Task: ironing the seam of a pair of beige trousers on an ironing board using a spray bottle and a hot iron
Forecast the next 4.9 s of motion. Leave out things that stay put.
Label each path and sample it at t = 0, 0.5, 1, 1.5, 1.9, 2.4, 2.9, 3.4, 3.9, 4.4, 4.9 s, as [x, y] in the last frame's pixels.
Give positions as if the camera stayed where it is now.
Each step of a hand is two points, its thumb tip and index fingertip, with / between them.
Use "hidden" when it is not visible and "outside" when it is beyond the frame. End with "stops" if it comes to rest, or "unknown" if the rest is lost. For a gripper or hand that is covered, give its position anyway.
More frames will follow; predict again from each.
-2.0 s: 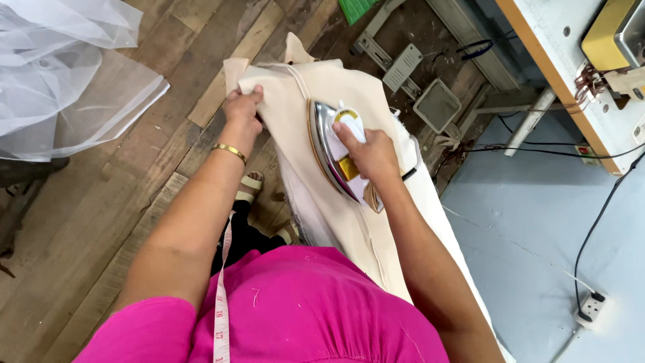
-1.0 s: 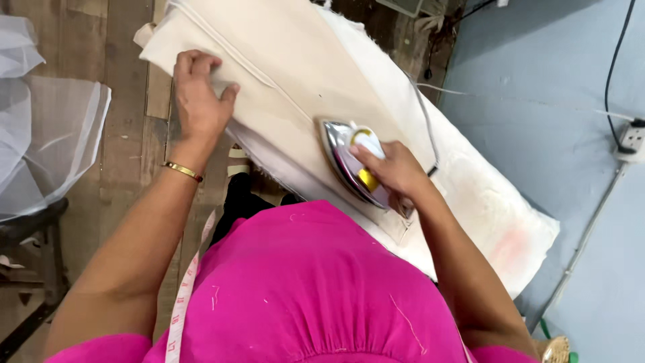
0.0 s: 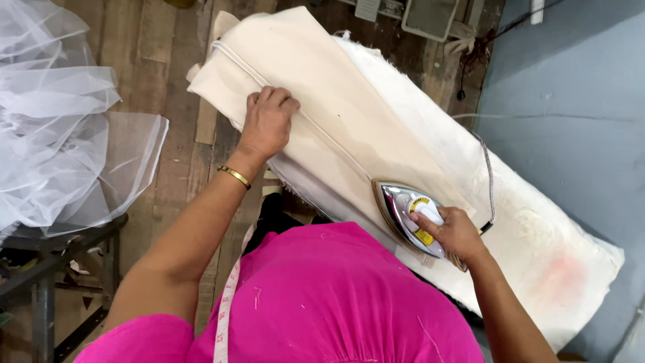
chrome iron with white handle: [417, 222] [420, 217] [432, 225] [434, 224] [434, 224] [433, 224] [433, 224] [434, 225] [418, 208] [411, 205] [405, 201]
left hand: [288, 115]/[296, 109] [344, 166]/[346, 165] [356, 166]/[360, 167] [360, 165]/[357, 171] [360, 165]/[356, 171] [361, 163]/[365, 163] [363, 167]/[358, 172] [361, 170]/[357, 174] [354, 179]/[357, 176] [346, 175]/[356, 172] [340, 173]/[351, 163]
right hand: [410, 221]/[425, 233] [407, 222]/[423, 231] [424, 231]/[435, 236] [424, 230]/[436, 234] [425, 230]/[437, 234] [426, 230]/[437, 232] [426, 229]/[437, 230] [427, 229]/[438, 230] [409, 213]/[423, 216] [401, 208]/[418, 211] [394, 201]/[414, 207]

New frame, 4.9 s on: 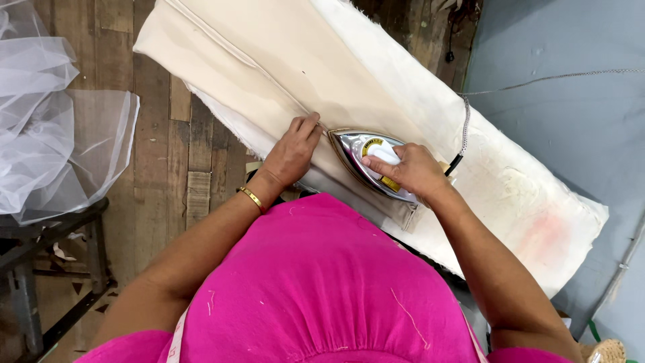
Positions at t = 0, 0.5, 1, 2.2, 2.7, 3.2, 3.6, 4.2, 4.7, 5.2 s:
chrome iron with white handle: [377, 164] [375, 164] [366, 158] [347, 150] [338, 143] [331, 139] [329, 137] [327, 139] [317, 130] [317, 129]
left hand: [309, 139]/[321, 128] [305, 142]/[313, 121] [306, 141]/[312, 121] [286, 127]/[290, 101] [280, 121]/[283, 96] [268, 108]/[270, 83] [230, 63]/[188, 28] [233, 64]/[185, 28] [235, 64]/[203, 26] [235, 64]/[203, 27]
right hand: [365, 165]/[387, 172] [362, 166]/[384, 172] [351, 160]/[374, 166] [329, 142]/[353, 147] [319, 134]/[344, 141] [311, 131]/[338, 137] [308, 120]/[345, 142] [307, 120]/[341, 141] [297, 110]/[332, 132] [295, 109]/[331, 130]

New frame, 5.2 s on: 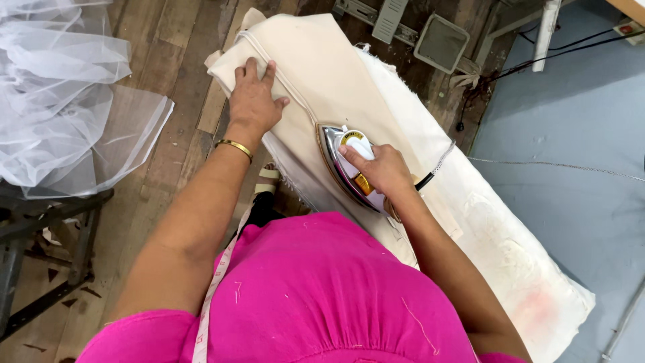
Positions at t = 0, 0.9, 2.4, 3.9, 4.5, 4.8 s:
chrome iron with white handle: [354, 167] [342, 150] [320, 126] [330, 137] [322, 128] [305, 103]
left hand: [290, 97]/[271, 62] [287, 97]/[269, 60] [268, 83]/[246, 41] [259, 81]/[246, 47] [255, 72]/[245, 42] [253, 73]/[244, 41]
right hand: [340, 147]/[364, 171] [326, 125]/[349, 153] [303, 99]/[327, 128] [315, 111]/[333, 138] [309, 105]/[334, 132] [285, 73]/[311, 104]

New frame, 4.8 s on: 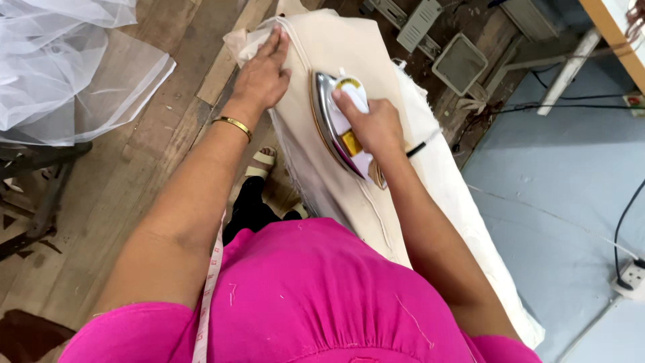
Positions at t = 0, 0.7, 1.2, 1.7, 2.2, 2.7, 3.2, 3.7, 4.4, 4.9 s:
chrome iron with white handle: [346, 125] [381, 202] [376, 187] [352, 142] [373, 189] [393, 229] [417, 279] [421, 301] [431, 304] [431, 308]
left hand: [289, 70]/[286, 33] [287, 75]/[286, 36] [289, 72]/[289, 31] [287, 75]/[288, 34] [304, 118]/[260, 87] [334, 170]/[296, 134] [325, 169]/[295, 134] [322, 166]/[293, 133] [357, 203]/[375, 201] [355, 199]/[372, 197]
right hand: [334, 92]/[350, 126] [372, 181]/[389, 207] [367, 169]/[388, 200] [344, 118]/[356, 148] [361, 163]/[371, 188] [383, 213]/[390, 228] [405, 269]/[416, 285] [414, 299]/[417, 303] [427, 300]/[429, 311] [426, 310]/[430, 316]

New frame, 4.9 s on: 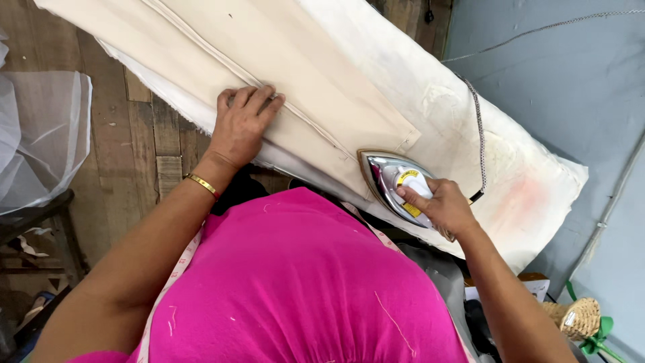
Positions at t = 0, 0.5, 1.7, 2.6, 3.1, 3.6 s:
chrome iron with white handle: [405, 192] [359, 161] [301, 120] [140, 0] outside [328, 90]
left hand: [262, 111]/[281, 99] [251, 107]/[270, 79] [239, 109]/[179, 57] [172, 98]/[157, 65] outside/[95, 4] outside
right hand: [397, 196]/[411, 201] [349, 162]/[366, 170] [282, 106]/[311, 121] outside outside [313, 56]/[342, 87]

